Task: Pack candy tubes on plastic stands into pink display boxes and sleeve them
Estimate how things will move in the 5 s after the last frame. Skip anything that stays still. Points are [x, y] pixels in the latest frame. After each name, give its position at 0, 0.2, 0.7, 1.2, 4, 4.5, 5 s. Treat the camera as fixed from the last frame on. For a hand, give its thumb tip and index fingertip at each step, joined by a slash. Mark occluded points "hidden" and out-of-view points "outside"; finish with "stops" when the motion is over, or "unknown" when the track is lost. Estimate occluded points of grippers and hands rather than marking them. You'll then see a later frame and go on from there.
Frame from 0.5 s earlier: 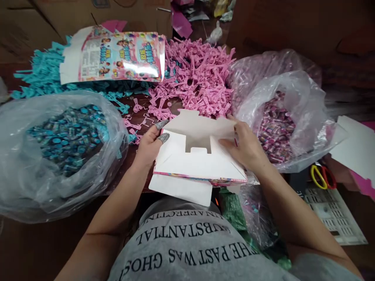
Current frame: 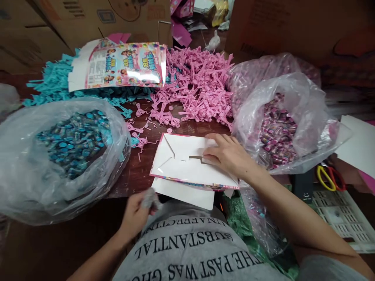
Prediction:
printed display box with white inside: [195, 164] [185, 171] [202, 162] [190, 114] hidden [201, 121] [201, 121]
pink and white cardboard insert: [356, 144] [356, 144] [356, 144] [356, 144] outside hidden [229, 172]
right hand: [205, 156]/[204, 156] [201, 163]/[200, 161] [221, 151]/[230, 149] unknown

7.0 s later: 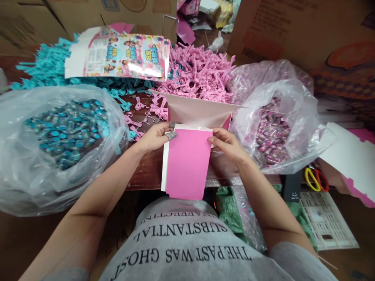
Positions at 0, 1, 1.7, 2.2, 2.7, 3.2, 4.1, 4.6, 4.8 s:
pink and white cardboard insert: [187, 162] [192, 158] [177, 148] [177, 157] [174, 165] [170, 170] [170, 171] [157, 161] [161, 186]
left hand: [179, 137]/[180, 130] [209, 172]/[209, 176] [184, 138]/[181, 133] [192, 137]/[184, 137] [186, 143]/[181, 144] [184, 153]/[179, 153] [190, 157]/[184, 157] unknown
right hand: [209, 138]/[207, 133] [201, 122]/[204, 130] [189, 124]/[190, 117] [191, 138]/[190, 133] [188, 137]/[183, 145] [182, 145]/[181, 154] [186, 154]/[180, 154] [211, 172]/[204, 162] [209, 179]/[206, 173]

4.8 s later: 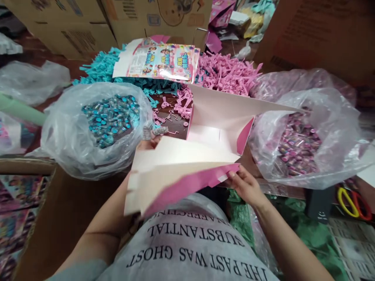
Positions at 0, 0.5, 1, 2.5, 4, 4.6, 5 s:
pink and white cardboard insert: [179, 176] [196, 157] [213, 175] [221, 184] [230, 127] [227, 135] [223, 138]
right hand: [227, 176]/[223, 171] [225, 183]/[229, 179] [232, 150]/[231, 147] [221, 154]/[221, 155] [269, 147]/[264, 145] [248, 148]/[249, 150] [251, 146]/[250, 147]

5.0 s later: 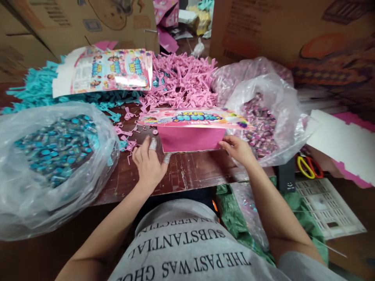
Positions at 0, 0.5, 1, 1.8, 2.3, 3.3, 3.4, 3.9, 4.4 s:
printed display box with white inside: [193, 125] [196, 118] [190, 122] [186, 115] [186, 115] [193, 108] [193, 110] [193, 109] [192, 120]
pink and white cardboard insert: [192, 139] [194, 134] [189, 138] [188, 133] [189, 132] [194, 137] [194, 138] [194, 139] [191, 136]
left hand: [171, 152]/[160, 139] [190, 134]/[181, 118] [170, 130]/[169, 121] unknown
right hand: [220, 140]/[220, 140] [209, 126]/[210, 116] [206, 126]/[207, 122] [184, 123]/[187, 116] [190, 123]/[190, 117] [200, 118]/[204, 120] [200, 118]/[205, 122] [197, 120]/[200, 122] [196, 121]/[198, 121]

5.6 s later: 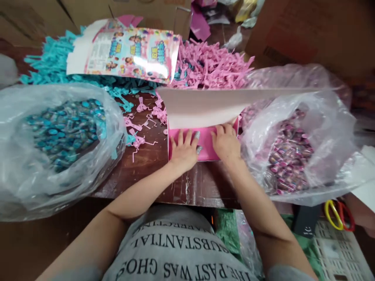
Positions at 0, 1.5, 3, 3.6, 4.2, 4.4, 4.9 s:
printed display box with white inside: [203, 123] [202, 131] stops
bunch of blue plastic stands: hidden [123, 83] [146, 113] stops
blue-capped candy tube: hidden hidden [99, 136] [157, 140] [136, 156] [126, 159] [79, 175]
blue plastic stand: hidden hidden hidden [149, 141] [129, 159] [120, 162] [87, 174]
left hand: [201, 147]/[200, 136] [98, 132]/[94, 126] [122, 172]/[132, 165] [145, 141]/[152, 133] [127, 159]/[135, 157] [117, 163]/[127, 160] [81, 172]/[89, 175]
right hand: [212, 132]/[214, 127] [108, 98]/[104, 84] [101, 137]/[98, 135] [158, 144]/[150, 129] [138, 157]/[130, 157] [130, 158]/[121, 160] [104, 147]/[106, 142]

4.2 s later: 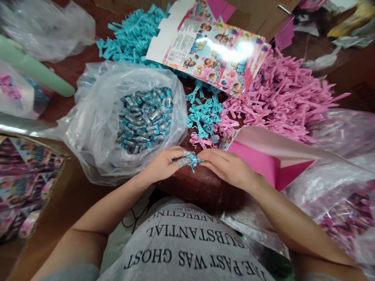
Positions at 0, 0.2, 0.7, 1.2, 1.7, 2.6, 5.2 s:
printed display box with white inside: [270, 160] [270, 160] [270, 160] [270, 160] [270, 160] [270, 147] [278, 160]
blue-capped candy tube: [199, 161] [191, 161] [141, 157] [167, 152] [204, 162] [250, 143] [246, 141]
blue plastic stand: [192, 161] [185, 162] [148, 158] [167, 162] [201, 166] [248, 143] [244, 141]
blue-capped candy tube: hidden hidden [166, 130] [178, 158] [209, 162] [254, 143] [250, 143]
left hand: [189, 160]/[196, 160] [181, 161]/[190, 161] [147, 156]/[149, 159] [172, 164]/[171, 163] [197, 169]/[198, 169] [252, 120]/[239, 129] [186, 154]/[189, 153]
right hand: [203, 163]/[193, 160] [197, 162]/[186, 159] [166, 137]/[165, 131] [185, 160]/[180, 155] [215, 166]/[216, 176] [252, 145]/[250, 141] [204, 148]/[201, 142]

